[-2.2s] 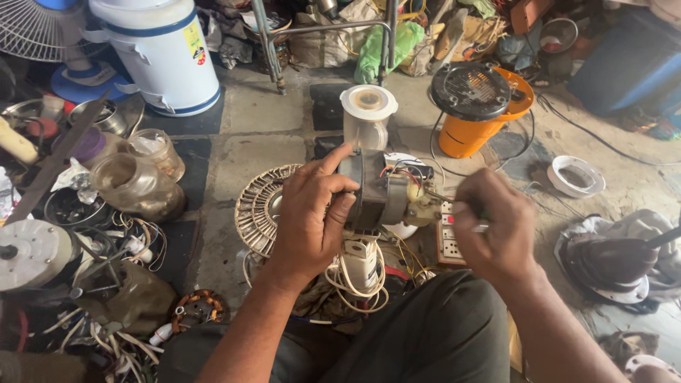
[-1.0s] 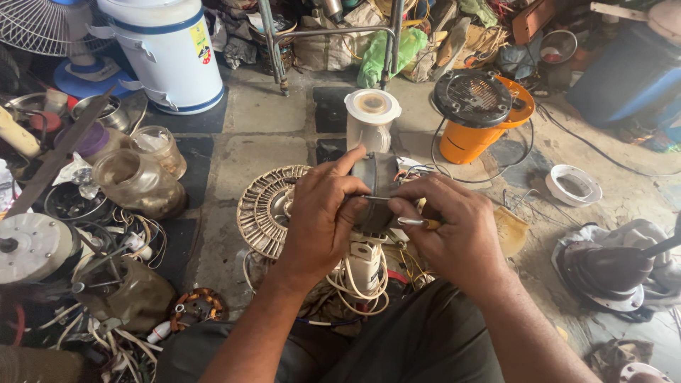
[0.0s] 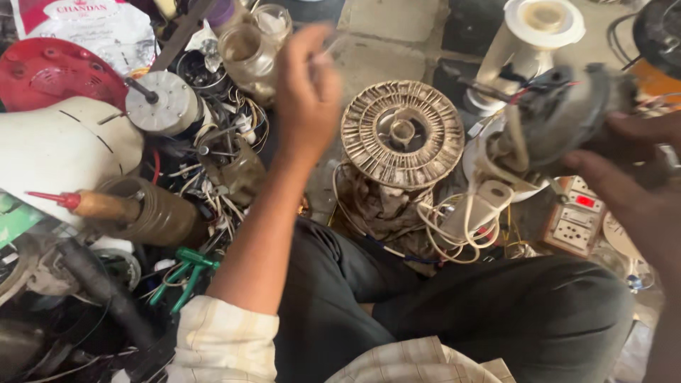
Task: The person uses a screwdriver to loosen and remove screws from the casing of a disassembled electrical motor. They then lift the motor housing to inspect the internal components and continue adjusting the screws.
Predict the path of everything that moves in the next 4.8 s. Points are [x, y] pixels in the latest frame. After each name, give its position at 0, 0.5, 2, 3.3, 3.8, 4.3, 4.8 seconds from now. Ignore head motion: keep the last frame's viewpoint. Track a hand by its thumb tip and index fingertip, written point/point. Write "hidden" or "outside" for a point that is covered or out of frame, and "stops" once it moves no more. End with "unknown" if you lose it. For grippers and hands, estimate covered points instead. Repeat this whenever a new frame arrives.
grey metal fan motor assembly: [569, 119] [603, 141] [572, 167] [577, 167] [578, 173] [577, 173] [571, 163]
left hand: [321, 65]/[320, 41] [319, 140]/[310, 137] [604, 76]/[592, 91] [611, 77]/[597, 96] [608, 86]/[593, 99] [613, 84]/[598, 93] [603, 78]/[585, 88]
right hand: [576, 162]/[611, 120] [599, 207]/[584, 189] outside [678, 252]/[667, 207] outside outside outside

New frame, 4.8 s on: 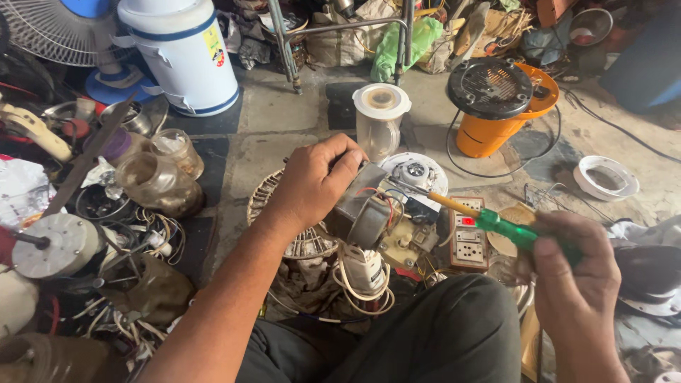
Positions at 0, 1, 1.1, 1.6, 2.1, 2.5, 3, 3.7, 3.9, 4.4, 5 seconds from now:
grey metal fan motor assembly: [370, 213] [380, 209] [381, 211] [380, 209] [387, 198] [387, 201] [386, 204] [391, 207] [393, 208] [392, 212] [389, 215]
green and yellow screwdriver: [479, 215] [488, 210] [487, 210] [488, 211] [490, 196] [474, 187] [477, 187] [471, 192] [474, 188] [481, 198] [505, 187]
left hand: [357, 154]/[360, 160] [363, 152]/[362, 155] [366, 155]/[361, 159] [368, 154]/[360, 160] [375, 142]/[370, 144] [374, 143]/[368, 145] [371, 147]/[367, 153] [375, 150]/[369, 152] [374, 151]/[367, 154] [373, 158]/[371, 158] [374, 158]/[371, 159]
right hand: [548, 236]/[537, 220] [542, 232]/[548, 207] [550, 227]/[544, 207] [543, 235]/[538, 206] [491, 217]/[476, 176] [474, 200]/[475, 181] [467, 191]/[461, 175] [455, 194]/[454, 180] [462, 192]/[458, 178] [454, 196]/[454, 180] [469, 185]/[458, 169]

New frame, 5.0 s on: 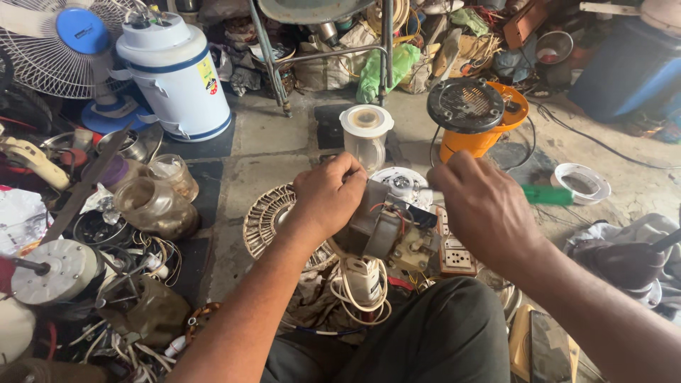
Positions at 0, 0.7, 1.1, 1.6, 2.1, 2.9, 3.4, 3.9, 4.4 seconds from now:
grey metal fan motor assembly: [379, 226] [368, 223] [366, 224] [366, 223] [368, 221] [369, 207] [366, 212] [365, 210] [364, 207]
green and yellow screwdriver: [479, 194] [426, 184] [418, 196] [431, 183] [417, 175] [406, 164] stops
long thin metal screw: hidden hidden hidden hidden hidden [366, 149] [362, 166] [360, 161] [366, 158]
left hand: [362, 174]/[359, 175] [352, 170]/[350, 172] [353, 174]/[348, 173] [349, 173]/[346, 173] [347, 167]/[345, 169] [347, 154]/[347, 158] [346, 154]/[346, 157] [349, 154]/[349, 155] [350, 155]/[353, 154]
right hand: [448, 194]/[437, 180] [402, 181]/[408, 162] [390, 194]/[391, 184] [390, 192]/[395, 188] [382, 188]/[390, 181] [379, 163]/[387, 160] [375, 177]/[383, 171] [372, 167]/[381, 163] [376, 149]/[388, 165]

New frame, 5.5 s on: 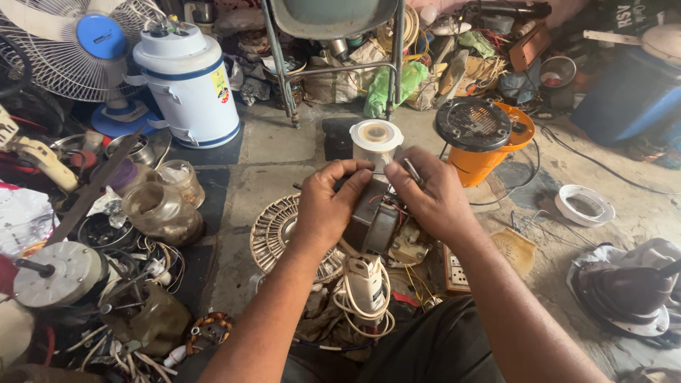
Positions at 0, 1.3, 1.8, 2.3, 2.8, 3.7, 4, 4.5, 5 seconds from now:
grey metal fan motor assembly: [379, 220] [370, 220] [392, 219] [393, 207] [386, 207] [378, 209] [374, 212] [381, 215] [389, 212]
green and yellow screwdriver: [419, 182] hidden [448, 189] [452, 292] [439, 289] [426, 285] [428, 286] [436, 277] [450, 259]
left hand: [368, 174]/[370, 168] [233, 268]/[223, 251] [389, 263]/[391, 165] [363, 232]/[381, 162] [338, 219]/[372, 161] [344, 227]/[364, 165] [342, 233]/[361, 170] [336, 228]/[366, 169] [332, 225]/[367, 163]
right hand: [389, 166]/[399, 176] [394, 180]/[390, 187] [420, 171]/[424, 187] [454, 275]/[448, 270] [436, 307]/[431, 275] [427, 298]/[420, 273] [444, 280]/[416, 280] [449, 278]/[439, 267] [495, 272]/[499, 262]

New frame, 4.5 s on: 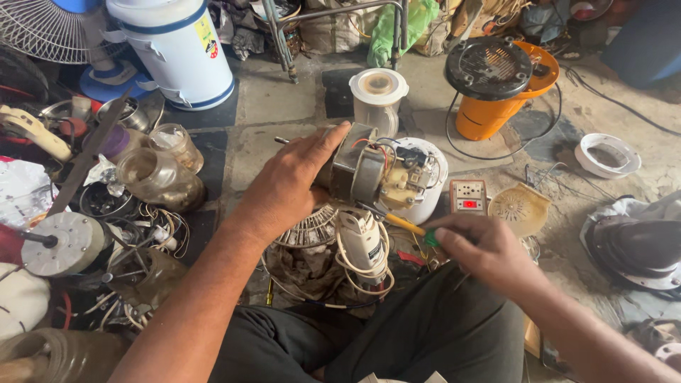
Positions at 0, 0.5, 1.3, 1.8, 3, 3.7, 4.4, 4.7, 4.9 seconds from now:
grey metal fan motor assembly: [366, 170] [374, 166] [378, 170] [378, 165] [374, 166] [377, 171] [381, 166] stops
green and yellow screwdriver: [428, 234] [442, 216] [445, 221] [443, 218] [441, 216] [443, 218] [440, 232] [469, 247] [540, 239]
right hand: [441, 234]/[432, 224] [489, 228]/[495, 218] [491, 232]/[487, 214] [491, 232]/[487, 215] [489, 227]/[483, 206] [496, 224]/[481, 202] [457, 256]/[459, 219] [472, 261]/[479, 242] [494, 217]/[491, 204]

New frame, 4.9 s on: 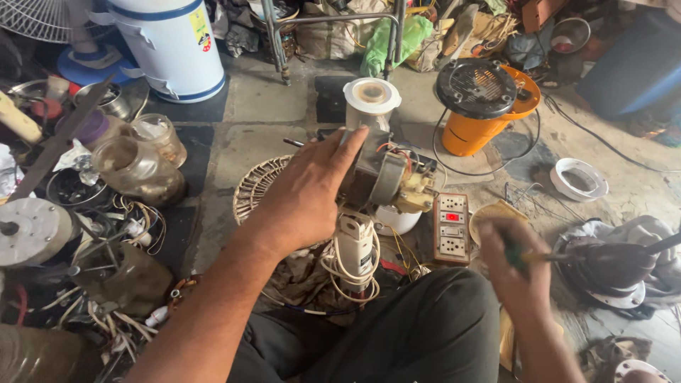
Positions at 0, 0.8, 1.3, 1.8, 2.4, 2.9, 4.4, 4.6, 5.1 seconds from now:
grey metal fan motor assembly: [383, 174] [343, 156] [352, 157] [351, 156] [348, 157] [344, 158] [348, 171] [364, 179] [357, 174]
green and yellow screwdriver: [524, 256] [375, 140] [377, 152] [370, 160] [368, 162] [366, 161] [370, 173] [439, 167] [420, 265]
left hand: [323, 191]/[359, 121] [333, 219]/[323, 183] [332, 185]/[344, 186] [350, 198]/[342, 180] [355, 197]/[337, 180] [345, 199]/[334, 180] [322, 197]/[325, 200] [327, 200]/[329, 202] [322, 197]/[324, 196]
right hand: [482, 233]/[479, 221] [348, 153]/[355, 123] [364, 190]/[364, 130] [352, 184]/[366, 136] [350, 186]/[364, 137] [346, 186]/[361, 137] [362, 193]/[358, 141] [420, 183]/[425, 142] [430, 283]/[432, 260]

